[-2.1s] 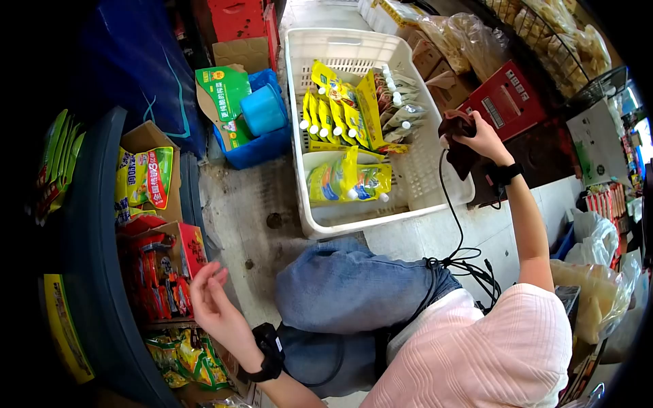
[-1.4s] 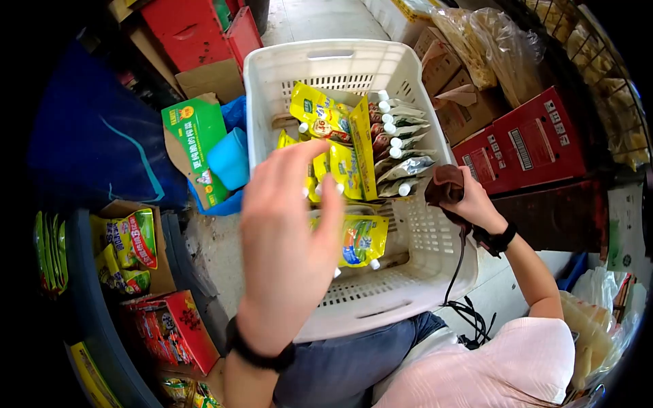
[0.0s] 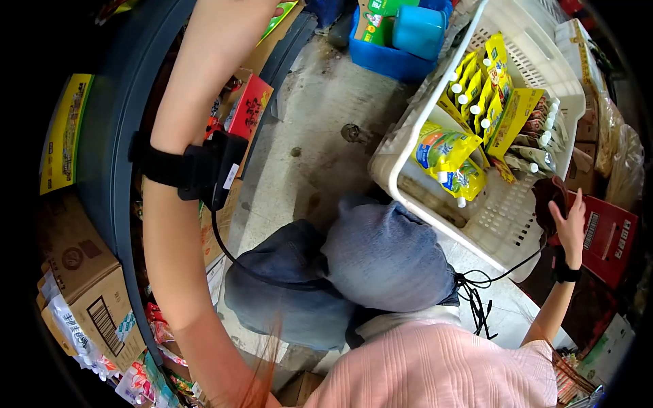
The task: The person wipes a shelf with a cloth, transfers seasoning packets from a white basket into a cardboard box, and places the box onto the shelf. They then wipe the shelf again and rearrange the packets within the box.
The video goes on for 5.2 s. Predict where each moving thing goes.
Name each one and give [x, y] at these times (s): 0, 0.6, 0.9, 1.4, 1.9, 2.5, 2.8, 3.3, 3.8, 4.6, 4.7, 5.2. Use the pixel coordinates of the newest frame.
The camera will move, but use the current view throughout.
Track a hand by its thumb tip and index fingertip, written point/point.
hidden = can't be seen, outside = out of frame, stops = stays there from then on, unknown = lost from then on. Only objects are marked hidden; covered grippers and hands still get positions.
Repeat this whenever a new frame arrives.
yellow display box of beige seasoning pouches: [525, 138] [525, 138] [525, 138] [525, 138] [525, 138] [525, 138] [529, 139] [537, 128] [546, 94] outside outside [57, 224]
left hand: outside [56, 100]/[81, 49] [59, 119]/[83, 65] unknown
right hand: [556, 201]/[578, 187] [401, 269]/[415, 260] [429, 306]/[433, 297] [526, 263]/[529, 256] [531, 167]/[528, 166] [517, 164]/[505, 163] [511, 164]/[503, 160] [517, 155]/[513, 149] [532, 142]/[521, 128] [478, 127]/[435, 50] [414, 142]/[363, 48] [93, 264]/[88, 214]

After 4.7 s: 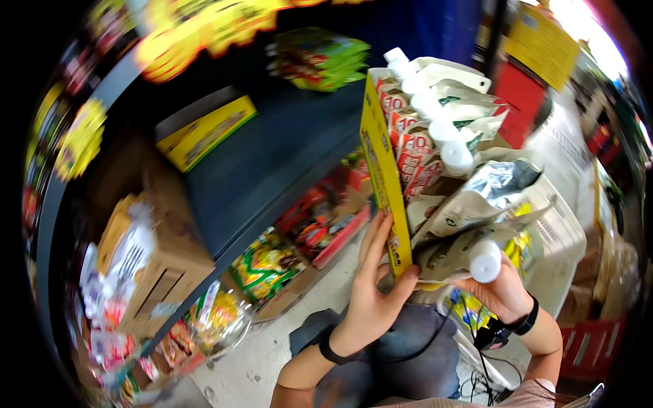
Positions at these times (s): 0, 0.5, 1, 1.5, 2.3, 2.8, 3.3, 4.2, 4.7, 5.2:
yellow display box of beige seasoning pouches: [441, 173] [232, 200] [209, 209] [198, 193] [193, 191] [199, 197] stops
yellow display box with white interior: [473, 296] [473, 296] [473, 296] [473, 296] [473, 296] [473, 296] [473, 296] [461, 302] [463, 305] [493, 286]
pair of yellow spouted seasoning pouches: [474, 299] [474, 299] [474, 299] [474, 299] [474, 299] [474, 299] [474, 299] [474, 299] [469, 305] [501, 290]
left hand: [413, 267]/[386, 213] [232, 276]/[212, 249] [212, 288]/[197, 263] [215, 293]/[188, 268] [222, 288]/[211, 265] [253, 281]/[248, 253] [429, 217]/[438, 198] [433, 243]/[440, 237] [429, 241]/[436, 237] [443, 263]/[451, 257]
right hand: [471, 262]/[461, 230] [283, 253]/[273, 223] [261, 265]/[252, 207] [233, 222]/[232, 192] [236, 218]/[232, 210] [299, 195]/[287, 173] [542, 244]/[536, 235] [491, 304]/[492, 313] [477, 311]/[478, 304] [519, 296]/[517, 293]

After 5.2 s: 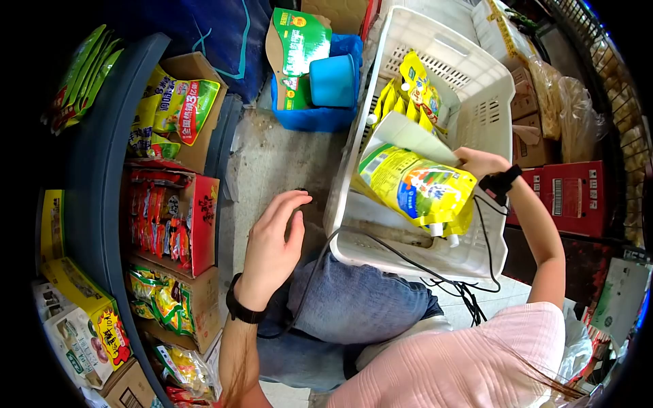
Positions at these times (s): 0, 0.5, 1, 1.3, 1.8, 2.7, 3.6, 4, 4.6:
yellow display box with white interior: [408, 173] [412, 164] [96, 296] [67, 309] [75, 249] [42, 274] [42, 274] [53, 272] [55, 256]
pair of yellow spouted seasoning pouches: [418, 187] [435, 209] [108, 347] [82, 329] [84, 252] [53, 275] [41, 260] [50, 240] [50, 231]
left hand: [299, 210]/[306, 195] [348, 261]/[343, 215] [164, 344]/[108, 319] [116, 367]/[85, 351] [118, 334]/[84, 346] [125, 300]/[95, 297] [142, 282]/[124, 274] [137, 285]/[113, 278] [97, 268]/[73, 247]
right hand: [449, 173]/[445, 168] [488, 177]/[473, 162] [249, 175]/[229, 161] [91, 238]/[99, 219] [70, 214]/[80, 194] [80, 286]/[48, 264] unknown

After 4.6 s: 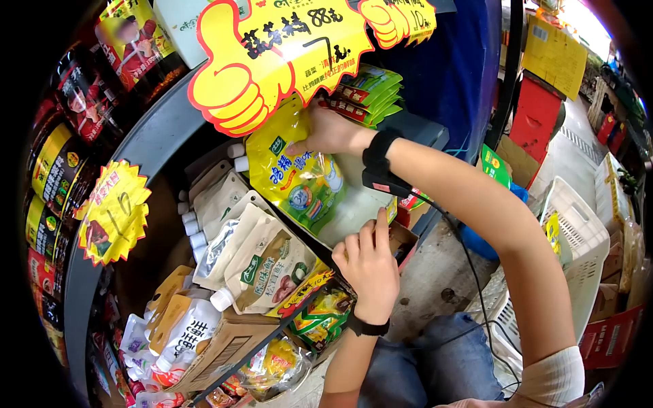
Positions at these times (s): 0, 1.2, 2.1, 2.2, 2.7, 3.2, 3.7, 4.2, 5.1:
yellow display box with white interior: [332, 194] [316, 203] stops
display box full of yellow spouted pouches: [536, 279] [536, 279] [528, 281] [527, 283] [528, 290] [539, 289] [575, 264] [560, 247] [441, 192]
left hand: [377, 240]/[381, 211] [367, 229]/[366, 210] [463, 261]/[476, 249] [466, 262]/[478, 250] [462, 273]/[478, 262] [491, 285]/[504, 277] [525, 290]/[536, 267] [532, 253]/[523, 240] [460, 274]/[425, 250]
right hand: [291, 150]/[303, 107] [586, 228]/[579, 222] [552, 297]/[551, 295] [549, 301]/[548, 300] [548, 304]/[544, 300] [554, 320]/[549, 316] [577, 305]/[572, 300] [569, 291]/[562, 284] [512, 196]/[500, 184]

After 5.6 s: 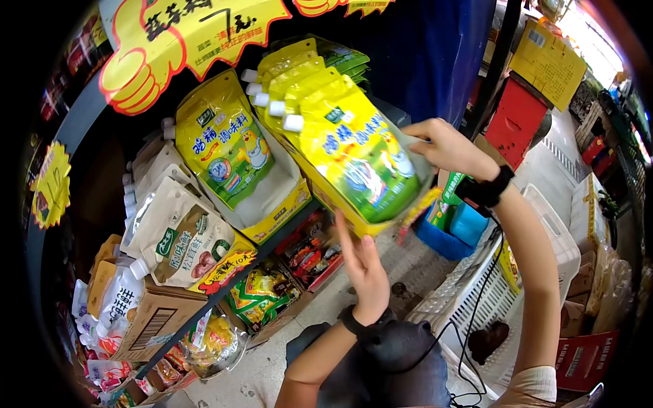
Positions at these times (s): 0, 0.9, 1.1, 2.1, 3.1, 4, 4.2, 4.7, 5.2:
display box full of yellow spouted pouches: [347, 143] [337, 145] [334, 144] [350, 135] [330, 133] [303, 115] [307, 116] [305, 125] [305, 125]
left hand: [366, 233]/[337, 208] [359, 229]/[326, 212] [364, 229]/[328, 213] [374, 250]/[344, 240] [380, 204]/[381, 205] [331, 166]/[326, 152] [322, 172]/[324, 157] [323, 167]/[316, 161] [317, 169]/[313, 160]
right hand: [415, 144]/[399, 133] [406, 189]/[389, 135] [402, 174]/[383, 127] [417, 132]/[390, 124] [324, 84]/[314, 104] [358, 134]/[360, 125] [362, 136]/[368, 130] [492, 183]/[484, 171] [512, 275]/[523, 269]

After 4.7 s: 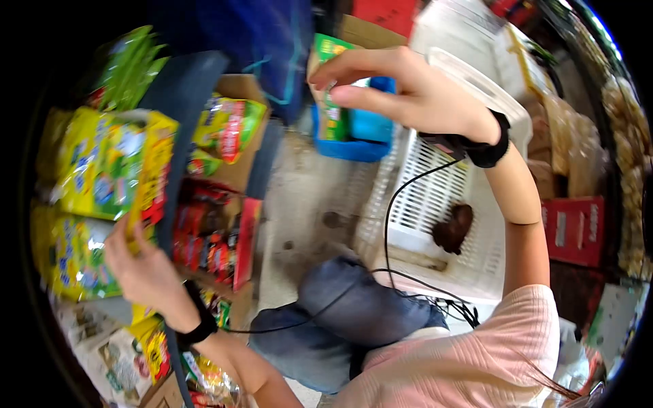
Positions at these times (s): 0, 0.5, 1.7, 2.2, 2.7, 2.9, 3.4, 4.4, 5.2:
yellow display box with red-labelled yellow pouch: [446, 125] [447, 126] [426, 162] [426, 164] [430, 154] [430, 155] [482, 124] [254, 50] [175, 51]
left hand: [132, 217]/[125, 215] [132, 218]/[124, 213] [133, 219]/[123, 214] [135, 222]/[124, 215] [134, 218]/[121, 212] [137, 219]/[122, 212] [140, 222]/[126, 215] [132, 239]/[125, 238] [136, 236]/[128, 234]
right hand: [340, 97]/[320, 80] [451, 154]/[462, 143] [447, 175]/[458, 170] [445, 194]/[445, 186] [455, 190]/[452, 181] [456, 191]/[452, 186] [516, 185]/[514, 180] [379, 76]/[358, 77] [229, 15]/[239, 13]

